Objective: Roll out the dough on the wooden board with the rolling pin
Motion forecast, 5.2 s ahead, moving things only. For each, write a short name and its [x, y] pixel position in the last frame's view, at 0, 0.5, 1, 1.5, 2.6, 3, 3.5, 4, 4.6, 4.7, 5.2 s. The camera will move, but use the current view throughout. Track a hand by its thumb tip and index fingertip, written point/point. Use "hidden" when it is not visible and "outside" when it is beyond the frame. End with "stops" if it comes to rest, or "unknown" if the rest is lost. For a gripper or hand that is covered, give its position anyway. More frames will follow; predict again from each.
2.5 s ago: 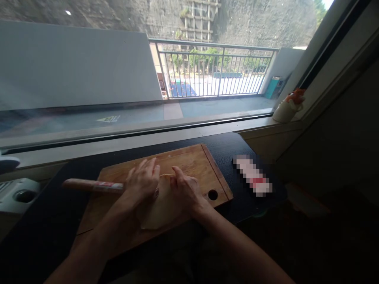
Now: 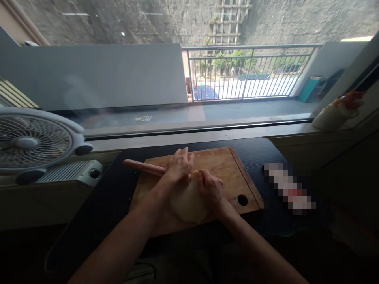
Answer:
wooden rolling pin with red label: [157, 170] [151, 181] [148, 187] [145, 192] [144, 186] [141, 197] [150, 187] [149, 191] [140, 207] [141, 206] [153, 186]
flat round of dough: [190, 199] [191, 199] [193, 199] [192, 199] [190, 199] [193, 199] [191, 198] [191, 200] [183, 192] [180, 189] [188, 202]
left hand: [190, 160]/[187, 152] [183, 179]/[183, 166] [181, 188]/[182, 173] [172, 187]/[175, 175] [176, 175]/[176, 169] [176, 180]/[177, 172] [185, 168]/[183, 158] [186, 177]/[186, 164] [177, 204]/[180, 190] [175, 206]/[178, 191] [186, 170]/[185, 163]

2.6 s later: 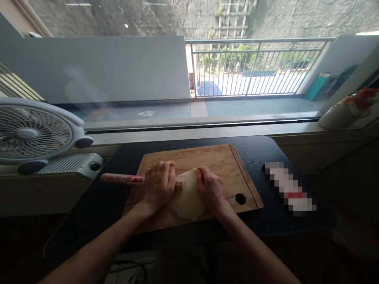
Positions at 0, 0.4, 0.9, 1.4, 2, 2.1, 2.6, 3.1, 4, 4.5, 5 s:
wooden rolling pin with red label: [142, 181] [138, 191] [148, 182] [147, 186] [137, 201] [137, 200] [151, 181] [154, 176] [148, 191] [148, 177] [149, 181]
flat round of dough: [188, 196] [190, 195] [189, 194] [189, 196] [180, 187] [177, 185] [185, 198] [185, 198] [187, 195] stops
left hand: [174, 171]/[175, 164] [174, 176]/[175, 168] [184, 164]/[182, 154] [185, 173]/[185, 160] [174, 200]/[177, 186] [172, 201]/[176, 187] [185, 166]/[184, 159] [187, 160]/[186, 155] [183, 185]/[182, 170] [182, 160]/[183, 157] [180, 163]/[179, 156]
right hand: [200, 173]/[197, 171] [201, 172]/[197, 172] [203, 172]/[198, 168] [202, 173]/[198, 167] [197, 179]/[197, 179] [194, 174]/[193, 175] [202, 176]/[198, 173] [202, 176]/[199, 171] [202, 176]/[200, 169] [201, 180]/[203, 184] [202, 172]/[200, 172]

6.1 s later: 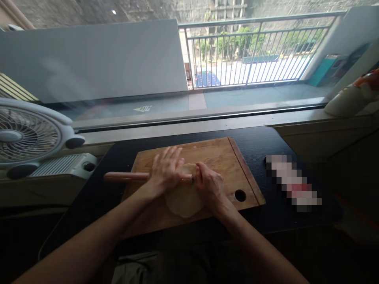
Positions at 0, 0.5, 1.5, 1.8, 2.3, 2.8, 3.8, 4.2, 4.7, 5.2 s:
wooden rolling pin with red label: [148, 177] [146, 180] [133, 204] [150, 182] [144, 190] [152, 180] [150, 190] [142, 207] [149, 195] [153, 194]
flat round of dough: [184, 192] [184, 191] [179, 185] [184, 188] [186, 188] [185, 188] [184, 191] [190, 182] [186, 183] [187, 185]
left hand: [181, 161]/[180, 150] [182, 168]/[183, 154] [167, 201]/[171, 192] [174, 164]/[177, 158] [168, 182]/[171, 168] [166, 161]/[173, 157] [164, 179]/[163, 171] [157, 187]/[154, 177] [161, 181]/[160, 167] [164, 180]/[161, 166]
right hand: [198, 170]/[195, 166] [199, 169]/[197, 163] [189, 170]/[191, 171] [196, 171]/[195, 170] [201, 169]/[198, 161] [202, 169]/[199, 161] [200, 170]/[199, 163] [203, 164]/[203, 162] [200, 168]/[201, 164] [200, 169]/[200, 165]

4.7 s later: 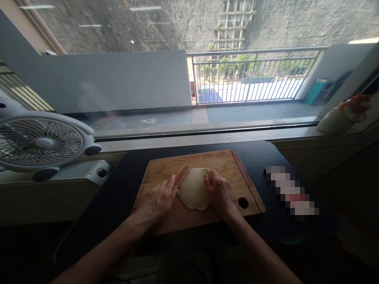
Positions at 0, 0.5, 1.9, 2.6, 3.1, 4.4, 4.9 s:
wooden rolling pin with red label: [162, 200] [166, 199] [160, 216] [171, 189] [154, 192] [226, 173] [239, 184]
flat round of dough: [195, 189] [196, 192] [194, 193] [197, 193] [199, 189] [203, 191] [204, 191]
left hand: [174, 187]/[172, 174] [176, 185]/[173, 174] [174, 192]/[167, 183] [183, 179]/[181, 170] [173, 182]/[174, 175] [203, 195]/[202, 178] [204, 190]/[202, 178]
right hand: [208, 176]/[208, 172] [208, 177]/[207, 173] [208, 176]/[207, 174] [209, 176]/[208, 174] [206, 176]/[208, 166] [243, 181]/[248, 181] [259, 195]/[266, 200]

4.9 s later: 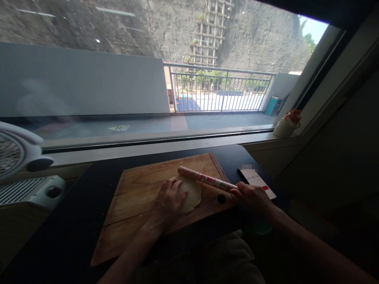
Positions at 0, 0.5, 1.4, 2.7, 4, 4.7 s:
wooden rolling pin with red label: [217, 183] [226, 184] [220, 183] [214, 204] [221, 187] [210, 206]
flat round of dough: [185, 195] [183, 195] [175, 192] [170, 196] [168, 192] [169, 196]
left hand: [185, 193]/[183, 182] [183, 180]/[179, 178] [176, 188]/[171, 175] [172, 189]/[166, 182] [176, 197]/[168, 180] [174, 200]/[171, 180]
right hand: [234, 190]/[239, 194] [243, 193]/[247, 198] [233, 203]/[228, 187] [237, 230]/[229, 208] [239, 207]/[234, 190] [235, 223]/[227, 203]

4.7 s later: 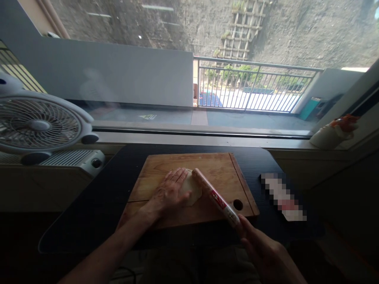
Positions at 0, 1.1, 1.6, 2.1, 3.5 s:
wooden rolling pin with red label: [226, 207] [232, 202] [236, 201] [245, 214] [240, 213]
flat round of dough: [186, 187] [180, 191] [180, 190] [180, 191] [177, 189]
left hand: [190, 192]/[189, 172] [180, 182]/[180, 170] [180, 183]/[180, 170] [181, 182]/[175, 170] [181, 183]/[179, 171]
right hand: [253, 234]/[245, 210] [248, 244]/[243, 216] [251, 243]/[246, 217] [279, 255]/[267, 227] [278, 236]/[264, 214]

